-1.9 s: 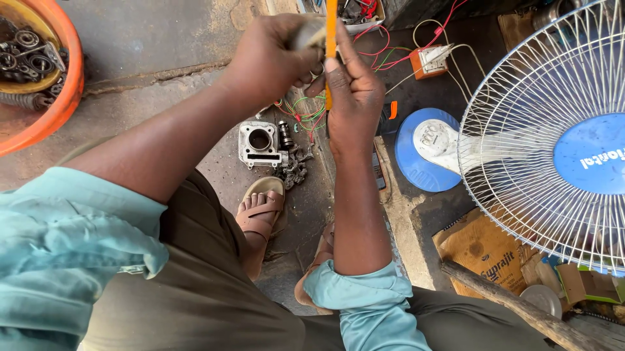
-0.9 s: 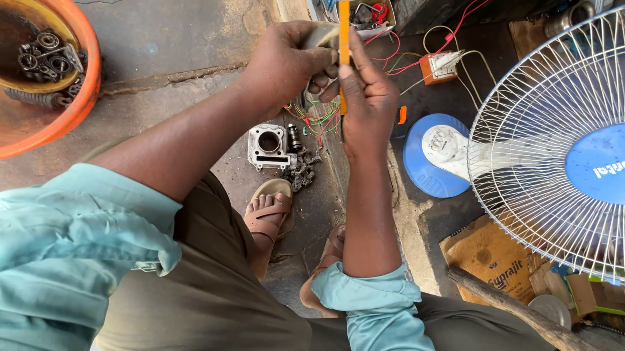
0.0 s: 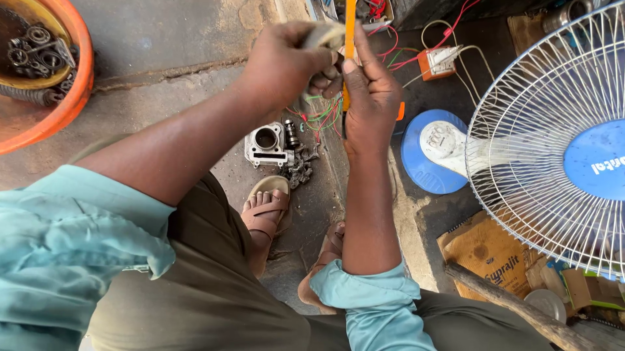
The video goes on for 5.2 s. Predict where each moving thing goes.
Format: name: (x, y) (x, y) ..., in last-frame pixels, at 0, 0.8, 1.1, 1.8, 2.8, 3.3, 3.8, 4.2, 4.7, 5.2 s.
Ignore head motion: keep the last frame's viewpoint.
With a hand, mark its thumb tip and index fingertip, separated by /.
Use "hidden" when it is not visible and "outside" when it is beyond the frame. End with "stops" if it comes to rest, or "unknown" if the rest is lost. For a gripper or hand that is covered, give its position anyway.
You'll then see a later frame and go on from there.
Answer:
orange hacksaw blade: (349, 55) (359, 55) (354, 59) (351, 58) (343, 60) (344, 62) (339, 62) (348, 59) (335, 65) (331, 62)
curved grey brake shoe: (322, 41) (334, 46) (319, 59) (328, 57) (322, 61) (323, 64) (317, 54) (323, 60) (314, 47) (311, 47)
left hand: (331, 56)/(340, 46) (333, 63)/(343, 26) (335, 59)/(342, 32) (327, 79)/(333, 53) (323, 77)/(328, 49) (328, 83)/(328, 58) (319, 74)/(321, 62) (324, 74)/(324, 63) (324, 65)/(327, 56) (321, 66)/(326, 58)
right hand: (344, 65)/(358, 30) (355, 60)/(371, 21) (352, 65)/(364, 31) (346, 64)/(361, 27) (339, 65)/(349, 29) (340, 68)/(353, 31) (334, 70)/(345, 32) (343, 66)/(357, 30) (332, 73)/(344, 35) (328, 67)/(337, 31)

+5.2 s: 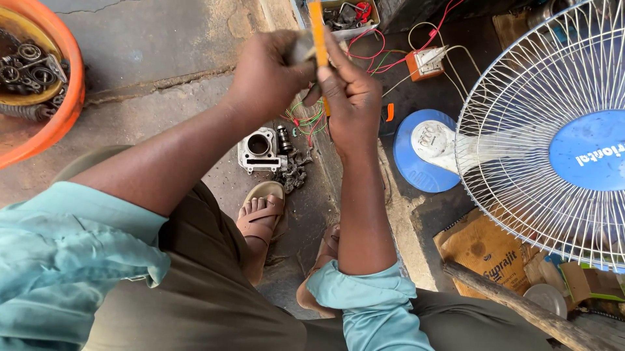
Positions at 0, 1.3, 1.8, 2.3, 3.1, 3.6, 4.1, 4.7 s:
curved grey brake shoe: (303, 50) (305, 55) (311, 62) (308, 64) (306, 60) (309, 62) (306, 56) (303, 56)
left hand: (313, 69)/(318, 61) (314, 73)/(311, 72) (315, 78)/(311, 80) (314, 78)/(317, 70) (310, 75)/(311, 64) (310, 75)/(314, 61) (310, 74)/(306, 65) (306, 72)/(311, 56)

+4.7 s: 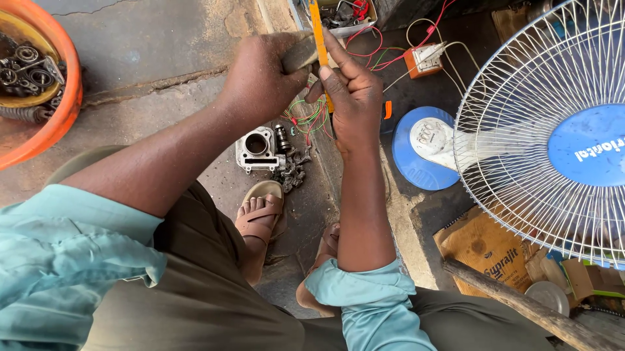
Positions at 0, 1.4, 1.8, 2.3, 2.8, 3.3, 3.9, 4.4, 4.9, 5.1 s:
orange hacksaw blade: (324, 63) (324, 59) (323, 59) (330, 55) (323, 53) (318, 53) (314, 58) (315, 56) (308, 50) (308, 49)
curved grey brake shoe: (299, 56) (302, 53) (301, 47) (307, 51) (300, 44) (298, 45) (289, 34) (292, 38) (288, 32) (279, 11)
left hand: (302, 72)/(307, 56) (308, 66)/(304, 57) (310, 66)/(308, 57) (311, 70)/(307, 58) (307, 62)/(306, 47) (303, 64)/(303, 53) (297, 50)/(292, 42) (296, 53)/(294, 37) (291, 44)/(283, 36) (290, 41)/(284, 33)
right hand: (320, 70)/(326, 33) (319, 66)/(331, 31) (318, 65)/(330, 27) (326, 60)/(339, 27) (318, 60)/(331, 22) (312, 61)/(325, 23) (309, 67)/(320, 30) (310, 63)/(321, 25) (309, 58)/(313, 21) (307, 60)/(310, 20)

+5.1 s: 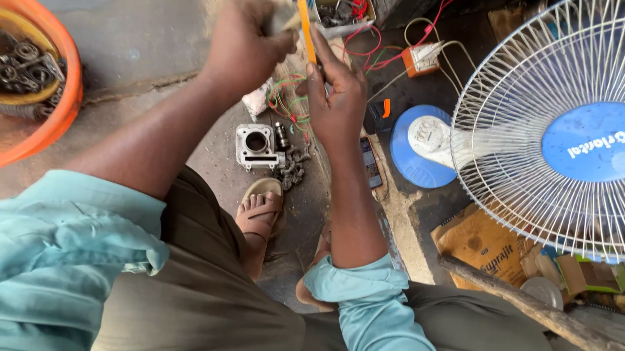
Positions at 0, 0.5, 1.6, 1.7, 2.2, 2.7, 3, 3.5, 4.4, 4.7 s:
curved grey brake shoe: (282, 20) (288, 38) (293, 37) (292, 38) (286, 36) (289, 40) (292, 44) (289, 46) (295, 54) (295, 56)
left hand: (293, 49)/(287, 41) (293, 56)/(292, 41) (298, 54)/(290, 46) (298, 54)/(287, 50) (294, 52)/(292, 34) (294, 60)/(291, 44) (298, 63)/(288, 55) (301, 64)/(295, 49) (302, 68)/(298, 49) (300, 68)/(295, 55)
right hand: (310, 67)/(314, 29) (311, 72)/(316, 32) (316, 68)/(326, 28) (318, 68)/(328, 29) (311, 74)/(318, 34) (310, 72)/(316, 32) (314, 69)/(321, 30) (306, 70)/(316, 34) (314, 67)/(325, 33) (313, 68)/(323, 38)

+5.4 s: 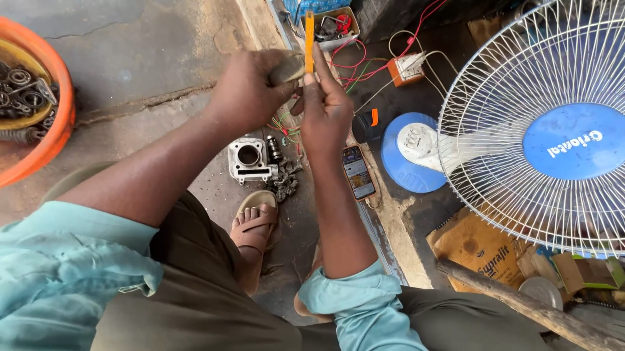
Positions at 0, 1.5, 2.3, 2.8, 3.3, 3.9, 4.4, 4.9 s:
orange hacksaw blade: (309, 71) (293, 81) (307, 77) (290, 80) (304, 78) (296, 80) (302, 90) (298, 92)
curved grey brake shoe: (287, 69) (275, 61) (285, 72) (271, 53) (285, 75) (280, 66) (276, 70) (288, 71)
left hand: (293, 83)/(291, 63) (288, 76)/(283, 61) (287, 82)/(286, 56) (285, 74)/(279, 56) (289, 83)/(286, 73) (284, 78)/(282, 69) (285, 55)/(284, 61) (287, 66)/(290, 71)
right hand: (306, 77)/(316, 45) (290, 89)/(299, 58) (305, 82)/(314, 52) (288, 88)/(298, 58) (301, 84)/(312, 56) (292, 91)/(304, 62) (331, 125)/(338, 115) (336, 175)/(367, 160)

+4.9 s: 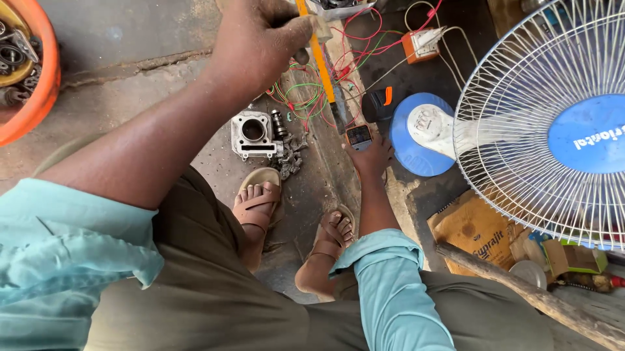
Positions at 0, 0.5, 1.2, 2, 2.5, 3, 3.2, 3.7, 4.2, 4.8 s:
orange hacksaw blade: (318, 57) (314, 71) (320, 74) (353, 73) (374, 73) (361, 94) (377, 79) (363, 81) (369, 88) (369, 98)
curved grey brake shoe: (309, 29) (301, 41) (297, 40) (328, 52) (347, 59) (337, 85) (340, 82) (344, 83) (349, 91) (350, 90)
left hand: (308, 23)/(310, 30) (305, 35)/(310, 38) (310, 33)/(302, 37) unknown
right hand: (342, 148)/(375, 134) (343, 147)/(370, 132) (324, 136)/(362, 134) unknown

